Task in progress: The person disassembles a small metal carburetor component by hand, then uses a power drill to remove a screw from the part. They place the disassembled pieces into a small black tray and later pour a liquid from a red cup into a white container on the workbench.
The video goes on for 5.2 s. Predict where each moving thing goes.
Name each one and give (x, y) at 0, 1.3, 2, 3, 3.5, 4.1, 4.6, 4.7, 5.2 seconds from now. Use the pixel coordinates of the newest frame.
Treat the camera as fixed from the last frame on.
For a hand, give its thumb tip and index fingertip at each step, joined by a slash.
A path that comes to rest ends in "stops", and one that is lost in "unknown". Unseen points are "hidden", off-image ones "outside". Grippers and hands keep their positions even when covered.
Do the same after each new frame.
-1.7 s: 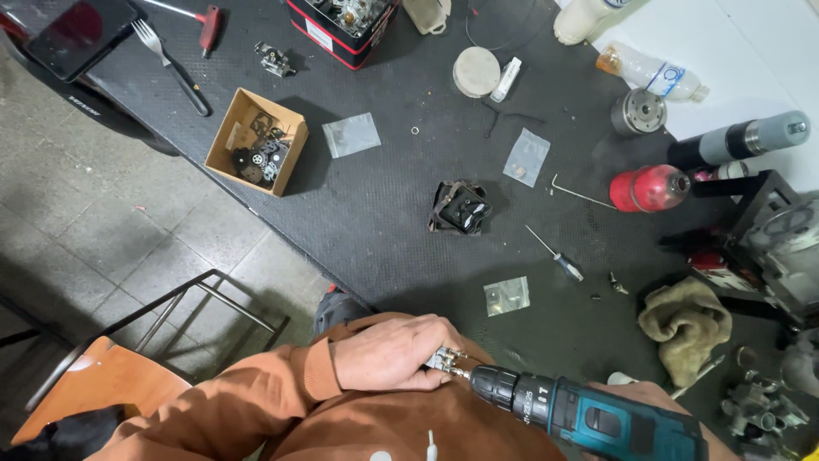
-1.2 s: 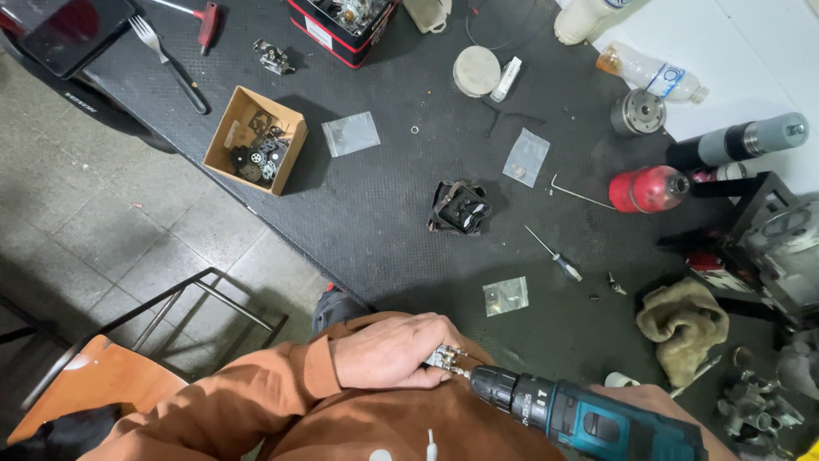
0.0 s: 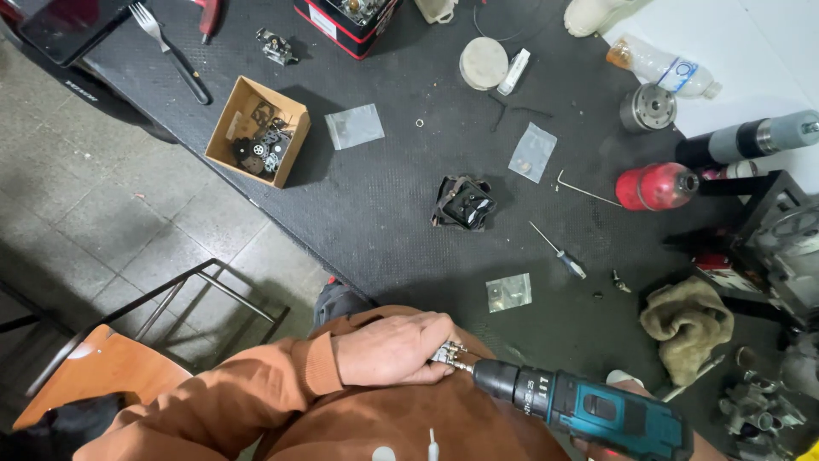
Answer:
teal cordless drill: (589, 407) (609, 416) (501, 361) hidden hidden (497, 364) stops
small metal carburetor body: (445, 353) (436, 344) (424, 308) (389, 303) (383, 292) (384, 271) (349, 236) stops
small square metal carburetor cover: hidden hidden hidden hidden hidden (439, 278) (552, 242) (554, 238) (558, 224)
left hand: (445, 370)/(441, 343) (439, 367)/(445, 334) (430, 327)/(427, 297) (397, 324)/(403, 289) (386, 314)/(397, 281) (388, 295)/(394, 263) (357, 253)/(359, 226) (351, 246)/(353, 218) (354, 244)/(354, 220)
right hand: (596, 445)/(568, 448) (622, 420)/(612, 389) (511, 395)/(520, 342) (410, 319)/(417, 299) (404, 309)/(415, 291) (454, 294)/(463, 282) (557, 245)/(564, 244) (558, 243)/(566, 241) (555, 228)/(565, 229)

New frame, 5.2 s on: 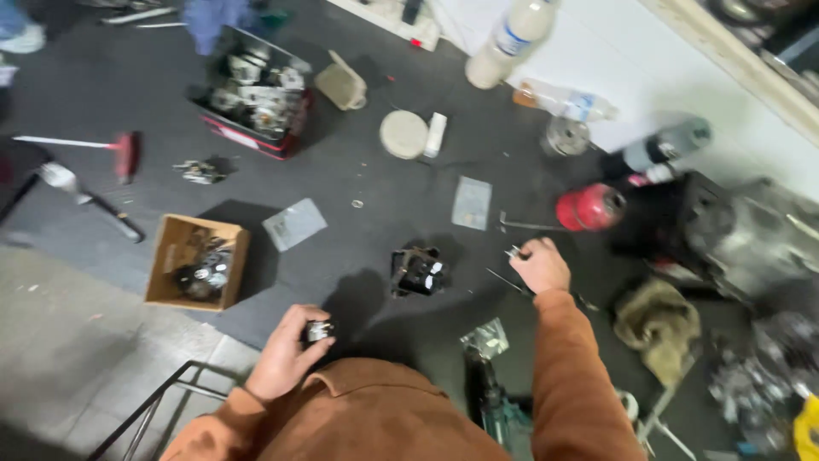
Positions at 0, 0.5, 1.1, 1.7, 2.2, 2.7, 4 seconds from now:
small metal carburetor body: (317, 330) (330, 331) (350, 325) (399, 327) (409, 339) (408, 332) (422, 292)
left hand: (329, 341)/(322, 318) (345, 339)/(340, 317) (366, 335)/(364, 314) (397, 336)/(401, 315) (406, 348)/(412, 332) (405, 342)/(410, 323) (405, 318)/(402, 301)
right hand: (514, 258)/(524, 256) (535, 270)/(543, 266) (520, 341)/(522, 339) (458, 407)/(461, 398) (424, 344)/(421, 349) (415, 336)/(418, 343) (421, 305)/(435, 292)

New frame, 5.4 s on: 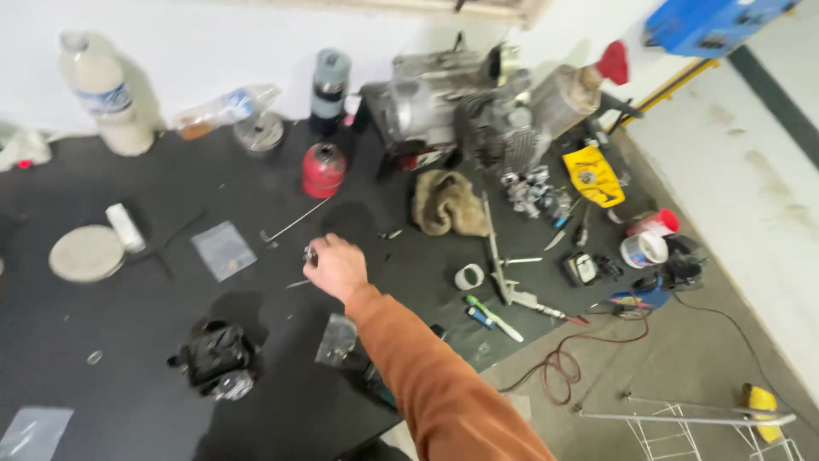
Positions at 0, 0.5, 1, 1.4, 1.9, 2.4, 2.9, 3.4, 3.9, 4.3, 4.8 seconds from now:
small square metal carburetor cover: (310, 255) (564, 271) (723, 262) (772, 249) (797, 228) (780, 220) (783, 210) (770, 208) (792, 180) (757, 191) (688, 259)
black square air filter housing: (580, 269) (580, 269) (580, 269) (580, 269) (580, 269) (580, 269) (590, 275) (590, 272) (570, 262) (597, 264) hidden
white square filter plate: (584, 268) (584, 268) (584, 268) (592, 264) (580, 271) (560, 254) (590, 275) (589, 274) (571, 261) (599, 265) hidden
right hand: (312, 258)/(318, 252) (522, 280)/(522, 268) (665, 282)/(662, 268) (715, 275)/(712, 261) (731, 258)/(726, 245) (725, 252)/(719, 241) (711, 248)/(707, 235) (681, 252)/(677, 237) (698, 218)/(699, 205) (681, 229)/(679, 215) (617, 276)/(610, 257)

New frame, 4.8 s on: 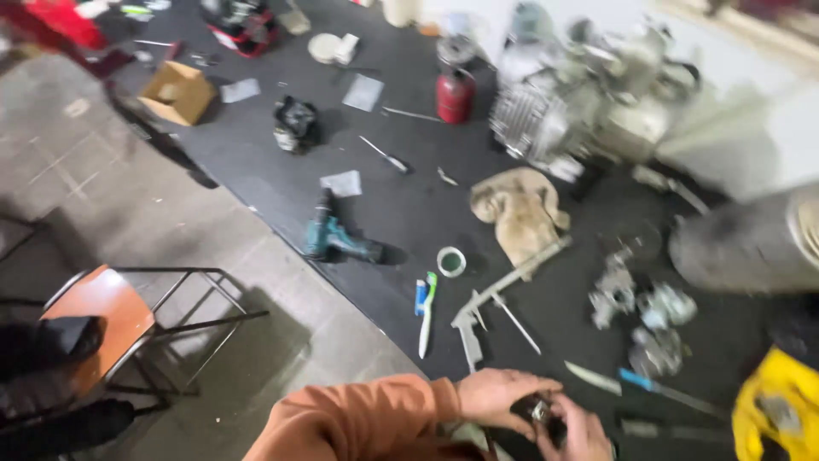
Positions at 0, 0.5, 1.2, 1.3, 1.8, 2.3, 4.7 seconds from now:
small square metal carburetor cover: (540, 411) (392, 334) (179, 26) (169, 13) outside outside hidden
small black plastic tray: (296, 123) (296, 123) (296, 123) (296, 123) (286, 119) (299, 105) hidden
left hand: (529, 436)/(559, 382) (441, 347)/(455, 320) (272, 113)/(274, 98) (269, 113)/(272, 96) (277, 139)/(256, 121) (275, 137)/(262, 123) unknown
right hand: (541, 421)/(555, 392) (463, 346)/(470, 318) (324, 152)/(326, 151) (315, 145)/(319, 142) (309, 133)/(309, 125) (321, 119)/(325, 109) outside

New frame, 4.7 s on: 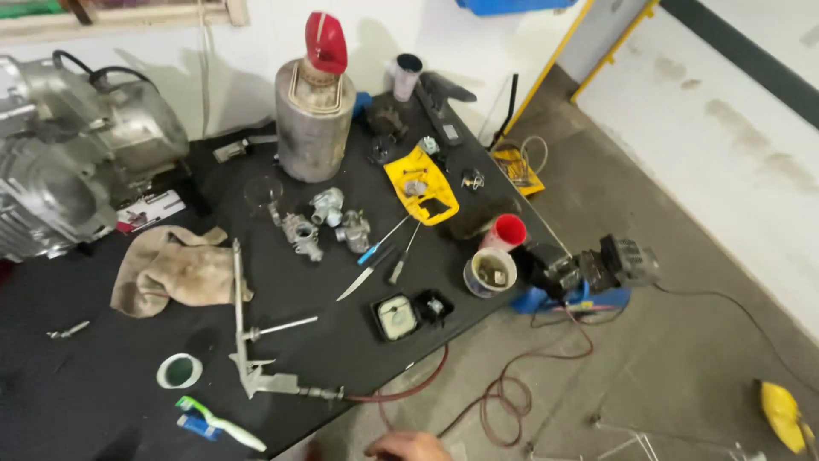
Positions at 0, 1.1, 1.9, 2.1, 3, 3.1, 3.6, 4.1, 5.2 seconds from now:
red plastic cup: (505, 233) (505, 233) (505, 233) (505, 233) (505, 233) (505, 233) (505, 233) (505, 233) (534, 246)
flat grey gasket plate: (415, 187) (415, 187) (435, 161) (438, 152) (460, 143) stops
long dark bolt: hidden (471, 143) hidden hidden hidden (499, 257) (520, 254) hidden hidden

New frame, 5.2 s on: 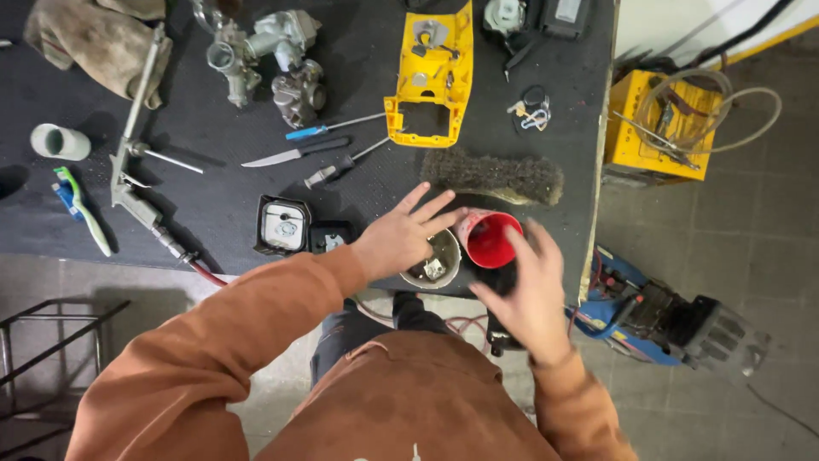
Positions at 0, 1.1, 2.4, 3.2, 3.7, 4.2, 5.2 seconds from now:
red plastic cup: (490, 238) (551, 269) (541, 262) (509, 258) (518, 258) (509, 215) (491, 280)
left hand: (422, 256)/(426, 249) (411, 263)/(408, 259) (416, 250)/(410, 245) (419, 252)/(417, 250) (437, 292)/(435, 276) (430, 285)/(436, 270) (419, 248)/(453, 223)
right hand: (480, 278)/(512, 231) (542, 298)/(609, 259) (537, 298)/(608, 267) (501, 312)/(599, 282) (482, 281)/(527, 227) (452, 257)/(506, 189) (453, 298)/(513, 260)

